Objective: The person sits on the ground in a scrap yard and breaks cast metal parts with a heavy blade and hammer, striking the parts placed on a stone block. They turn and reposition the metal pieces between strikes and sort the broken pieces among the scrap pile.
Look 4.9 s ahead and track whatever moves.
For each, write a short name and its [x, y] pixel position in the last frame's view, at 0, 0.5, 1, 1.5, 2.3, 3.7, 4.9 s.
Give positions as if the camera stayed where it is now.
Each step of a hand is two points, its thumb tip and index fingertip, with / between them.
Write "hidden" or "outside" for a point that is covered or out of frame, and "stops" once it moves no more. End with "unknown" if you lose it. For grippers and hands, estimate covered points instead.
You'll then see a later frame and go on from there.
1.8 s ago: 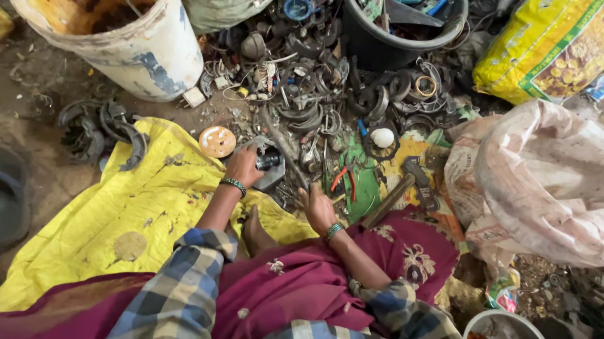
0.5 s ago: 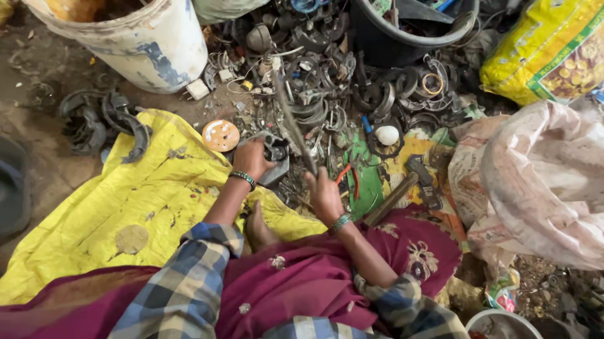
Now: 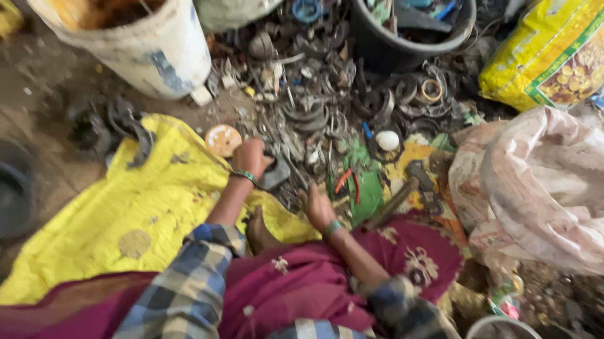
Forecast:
long curved heavy blade: [292, 162] [320, 130] [309, 152] [313, 161] [356, 159] stops
dark cast metal part: [267, 157] [275, 157] [270, 157] [287, 148] [333, 155] [348, 162] [342, 168]
left hand: [266, 158]/[262, 149] [267, 170]/[272, 155] [272, 167]/[274, 150] [288, 161]/[288, 146] [320, 151]/[313, 127] [357, 164]/[339, 132] [334, 151]/[329, 140]
right hand: [301, 189]/[308, 183] [322, 178]/[326, 182] [317, 184]/[321, 189] [316, 189]/[324, 188] [355, 159]/[342, 155] [350, 171]/[354, 159] [336, 175]/[356, 162]

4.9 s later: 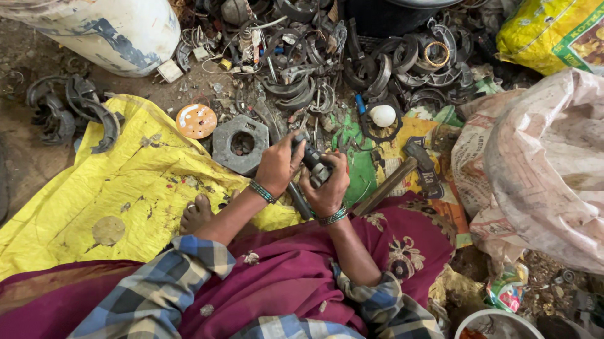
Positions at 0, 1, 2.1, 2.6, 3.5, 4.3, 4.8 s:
dark cast metal part: [312, 160] [303, 156] [326, 155] [322, 152] [307, 152] [297, 149] [301, 143]
left hand: [304, 142]/[300, 129] [301, 146]/[300, 120] [327, 181]/[330, 132] [327, 186]/[323, 120] [310, 145]/[309, 126] [295, 139]/[286, 116] [311, 166]/[301, 149]
right hand: [307, 168]/[325, 155] [307, 169]/[299, 155] [311, 169]/[320, 150] [310, 173]/[317, 151] [291, 168]/[306, 148] [284, 173]/[301, 147] [290, 172]/[306, 143]

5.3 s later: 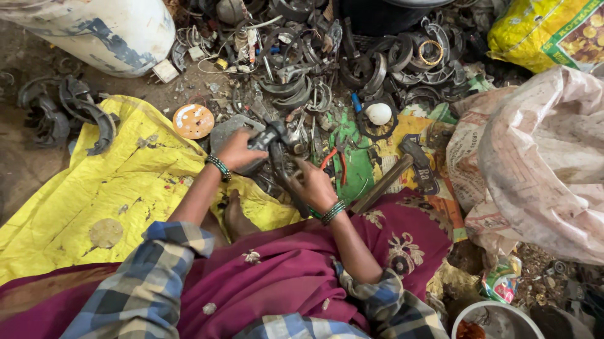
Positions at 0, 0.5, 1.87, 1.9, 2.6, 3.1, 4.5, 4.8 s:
long curved heavy blade: [279, 165] [271, 157] [263, 133] [262, 128] [331, 86] [293, 109] [266, 135] [290, 114]
dark cast metal part: [267, 137] [253, 136] [260, 135] [260, 135] [267, 136] stops
left hand: [264, 156]/[258, 138] [255, 145]/[250, 125] [257, 147]/[252, 128] [258, 147]/[252, 128] [258, 150]/[254, 132] [264, 140]/[244, 144] [258, 139]/[242, 152] [258, 135]/[241, 145]
right hand: [291, 180]/[296, 159] [288, 194]/[301, 181] [291, 172]/[299, 171] [292, 172]/[299, 172] [315, 165]/[316, 162] [306, 163]/[310, 166] [296, 169]/[304, 170] [305, 170]/[310, 172]

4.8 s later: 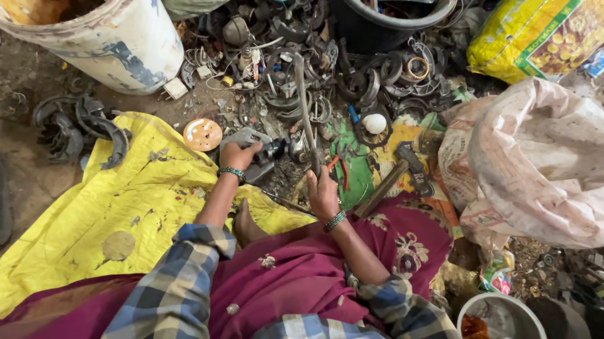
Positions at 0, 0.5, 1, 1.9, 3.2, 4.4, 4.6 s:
long curved heavy blade: [306, 115] [279, 133] [272, 144] [273, 142] [270, 135] [302, 102] [272, 141]
dark cast metal part: [271, 149] [257, 146] [249, 143] [256, 142] [251, 145] [252, 148] [255, 150]
left hand: [263, 144]/[246, 154] [248, 133]/[239, 138] [261, 136]/[248, 131] [259, 152]/[248, 137] [254, 156]/[242, 149] [253, 162]/[239, 155] [254, 158]/[242, 150]
right hand: [310, 174]/[315, 177] [294, 184]/[300, 183] [289, 187]/[299, 186] [291, 182]/[300, 180] [286, 172]/[291, 172] [299, 155]/[301, 158] [287, 166]/[293, 166]

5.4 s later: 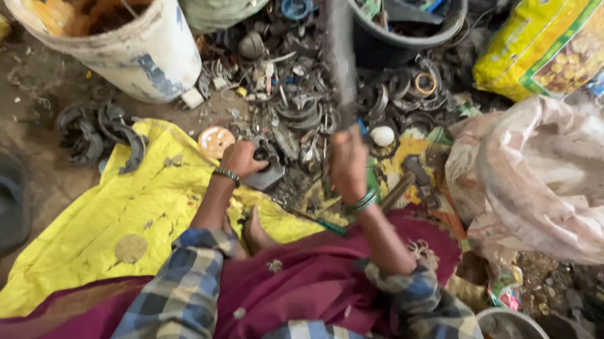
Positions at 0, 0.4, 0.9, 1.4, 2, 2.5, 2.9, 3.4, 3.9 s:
long curved heavy blade: [343, 66] [287, 164] [291, 147] [280, 148] [288, 155] [290, 155] [286, 138] [313, 113] [286, 109]
left hand: [267, 163]/[255, 155] [273, 161]/[255, 154] [270, 146]/[253, 147] [253, 156]/[236, 146] [245, 160]/[249, 140] [270, 161]/[258, 147] [272, 167]/[256, 157] stops
right hand: [343, 131]/[337, 133] [296, 184]/[297, 184] [306, 182]/[306, 192] [297, 192]/[305, 191] [300, 195]/[305, 197] [300, 191]/[307, 195] [301, 191]/[311, 189] [315, 176]/[320, 177] [305, 172]/[312, 172]

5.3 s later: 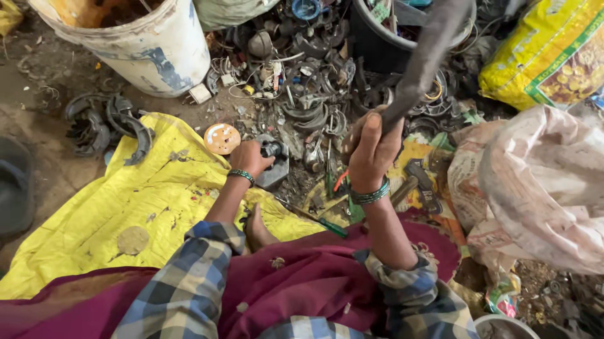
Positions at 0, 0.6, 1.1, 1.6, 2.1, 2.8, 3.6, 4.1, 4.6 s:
long curved heavy blade: [425, 58] [400, 61] [315, 85] [298, 125] [401, 72] [292, 140] [294, 125] [366, 79] [532, 69]
right hand: [373, 130]/[368, 129] [354, 126]/[349, 127] [323, 151]/[326, 156] [308, 169]/[313, 165] [342, 138]/[336, 142] [311, 160]/[311, 152] [300, 168]/[309, 165] [334, 157]/[334, 154] [432, 118]/[415, 119]

